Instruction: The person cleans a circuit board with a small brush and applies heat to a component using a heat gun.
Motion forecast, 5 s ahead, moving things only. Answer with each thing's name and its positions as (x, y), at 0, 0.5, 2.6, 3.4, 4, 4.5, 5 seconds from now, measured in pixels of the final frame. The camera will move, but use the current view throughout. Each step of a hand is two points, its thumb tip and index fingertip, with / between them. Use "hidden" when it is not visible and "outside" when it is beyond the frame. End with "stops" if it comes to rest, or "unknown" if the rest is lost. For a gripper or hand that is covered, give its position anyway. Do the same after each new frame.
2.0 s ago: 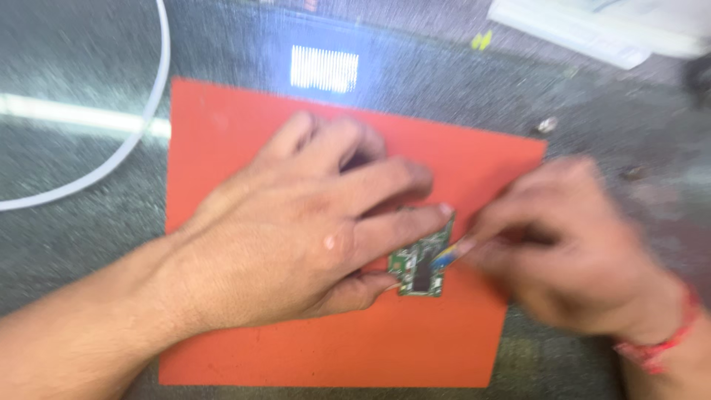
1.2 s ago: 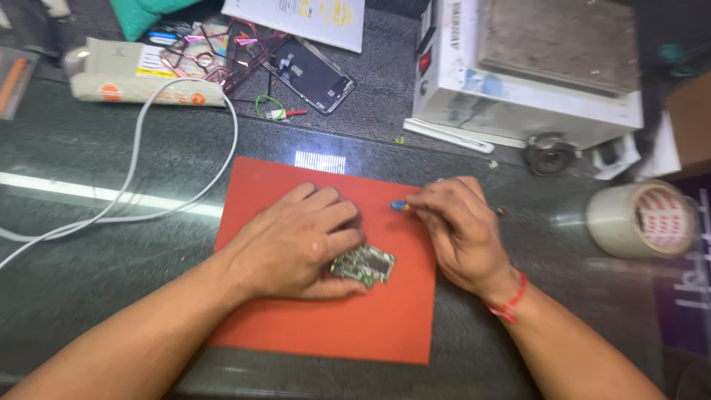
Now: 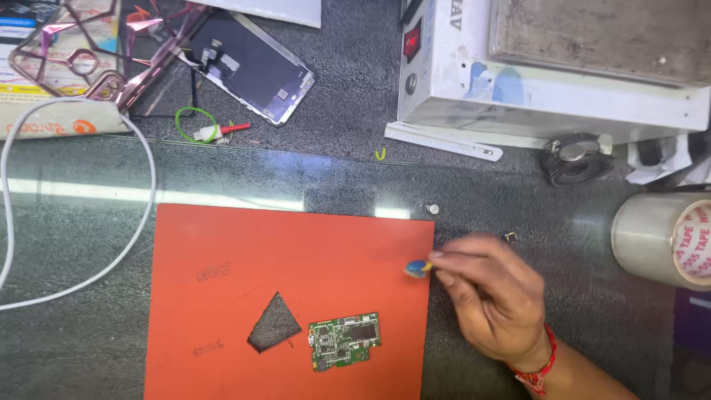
small green circuit board: (344, 340) (344, 340) (344, 340) (344, 340) (344, 340) (347, 279) (363, 238)
small brush with blue and green handle: (428, 266) (371, 267) (362, 286) (401, 294) (458, 243) stops
black heat gun with hose: hidden hidden hidden outside (278, 280) (301, 206) (341, 169)
right hand: (438, 270)/(434, 258) (372, 312)/(366, 260) (354, 311)/(352, 282) (400, 329)/(399, 298) (317, 317)/(350, 261) (352, 307)/(368, 257) (369, 255)/(376, 218)

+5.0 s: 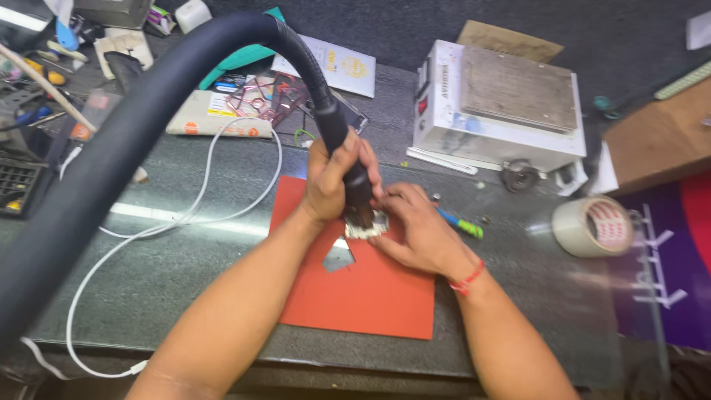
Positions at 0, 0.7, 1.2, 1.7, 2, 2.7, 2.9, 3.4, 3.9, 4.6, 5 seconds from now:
small green circuit board: (366, 224) (357, 245) (360, 248) (357, 248) (359, 249) (362, 254) (362, 258) (367, 267) (362, 302) (365, 313) (368, 302)
black heat gun with hose: (348, 164) (360, 177) (352, 176) (356, 182) (350, 182) (354, 184) (355, 185) (351, 192) (297, 345) (287, 329) (287, 308)
left hand: (347, 137)/(359, 159) (370, 164)/(372, 181) (370, 167)/(369, 187) (373, 178)/(370, 197) (368, 173)/(366, 194) (369, 177)/(367, 199) (370, 178)/(368, 199) (371, 180)/(370, 197) (277, 377)/(317, 325) (274, 351)/(301, 297) (265, 331)/(298, 283)
right hand: (375, 241)/(378, 205) (375, 257)/(382, 218) (379, 259)/(381, 229) (376, 256)/(383, 231) (378, 256)/(383, 231) (384, 262)/(388, 237) (385, 267)/(390, 239) (388, 272)/(387, 242) (383, 329)/(379, 297) (388, 332)/(387, 301) (380, 329)/(395, 289)

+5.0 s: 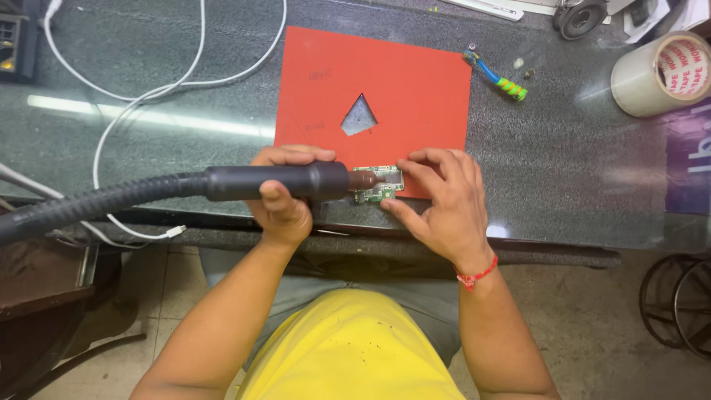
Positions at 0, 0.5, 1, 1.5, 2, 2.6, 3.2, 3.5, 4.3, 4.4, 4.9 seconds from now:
black heat gun with hose: (291, 181) (300, 178) (306, 188) (312, 195) (297, 187) (317, 194) (318, 189) (325, 192) (318, 191) stops
left hand: (268, 198)/(302, 161) (289, 191)/(312, 159) (298, 204)/(319, 170) (304, 217)/(324, 178) (275, 202)/(309, 173) (310, 210)/(331, 175) (313, 201)/(333, 169) (324, 205)/(344, 175) (315, 204)/(335, 173) (323, 203)/(341, 172) (314, 206)/(333, 171)

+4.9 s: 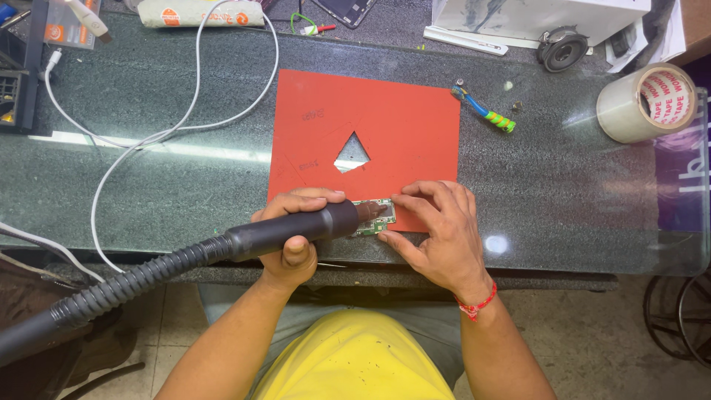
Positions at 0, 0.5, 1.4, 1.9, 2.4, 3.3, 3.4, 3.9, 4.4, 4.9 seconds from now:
small green circuit board: (372, 216) (372, 213) (374, 212) (373, 212) (373, 210) (372, 146) stops
black heat gun with hose: (304, 229) (302, 235) (308, 237) (304, 233) (311, 234) (304, 67) (299, 63) (305, 68) (313, 75) (313, 77)
left hand: (297, 248)/(320, 205) (294, 256)/(318, 211) (301, 260)/(326, 216) (300, 257)/(321, 208) (306, 258)/(327, 211) (290, 29)/(317, 50) (275, 35)/(310, 56) (294, 37)/(323, 63) (307, 49)/(333, 71) (302, 50)/(332, 74)
right hand: (382, 237)/(395, 200) (383, 233)/(399, 200) (384, 235)/(399, 199) (385, 234)/(400, 198) (383, 233)/(393, 194) (386, 146)/(390, 119) (390, 150)/(390, 114) (385, 163)/(387, 124) (389, 153)/(393, 118) (387, 158)/(390, 122)

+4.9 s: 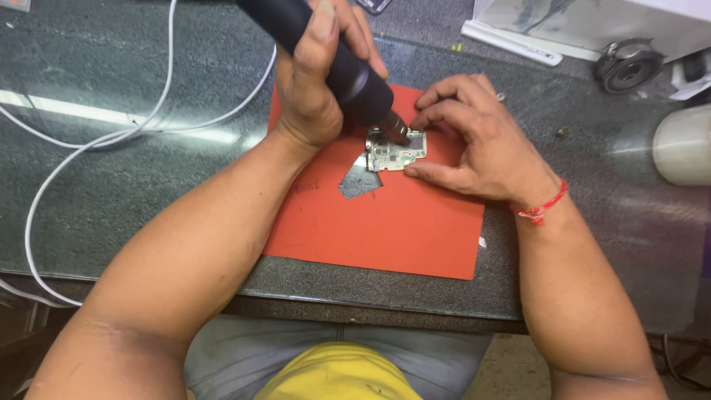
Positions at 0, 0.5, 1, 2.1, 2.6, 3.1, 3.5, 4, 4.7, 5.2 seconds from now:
small green circuit board: (396, 150) (396, 153) (405, 165) (406, 152) (402, 159) (407, 157) (405, 163) (397, 162) (399, 165) (400, 172)
black heat gun with hose: (331, 61) (330, 69) (346, 75) (356, 80) (370, 71) (366, 72) (366, 77) (367, 78) (372, 85) (378, 97)
left hand: (322, 19)/(356, 60) (317, 12)/(350, 52) (352, 48)/(375, 84) (417, 102)/(409, 107) (427, 99)/(414, 110) (421, 99)/(410, 111) (421, 104)/(411, 113) (432, 108)/(414, 118) (431, 120)/(419, 125) (441, 128)/(425, 126)
right hand: (411, 173)/(419, 129) (410, 175)/(419, 130) (419, 177)/(428, 132) (423, 170)/(433, 122) (426, 173)/(434, 136) (435, 169)/(437, 136) (434, 178)/(433, 143) (429, 174)/(435, 139) (429, 174)/(433, 139) (430, 176)/(441, 142)

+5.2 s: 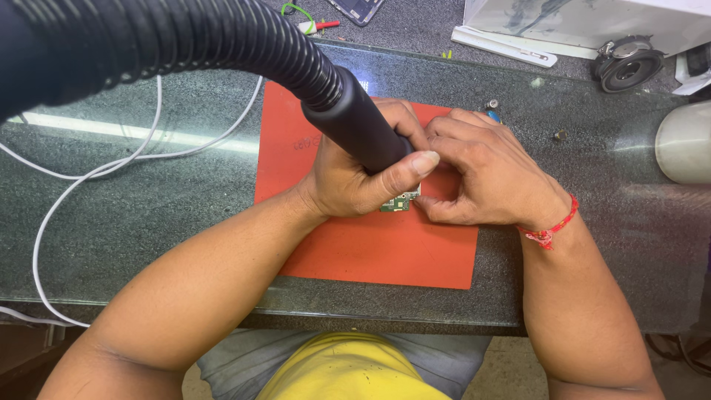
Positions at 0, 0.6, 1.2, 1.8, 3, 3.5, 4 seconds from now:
small green circuit board: (394, 197) (397, 203) (396, 198) (397, 203) (399, 204) stops
left hand: (429, 160)/(414, 157) (432, 172)/(414, 169) (432, 165)/(413, 160) (436, 169)/(419, 159) (439, 170)/(420, 159) (436, 181)/(421, 170) (438, 176)/(419, 172)

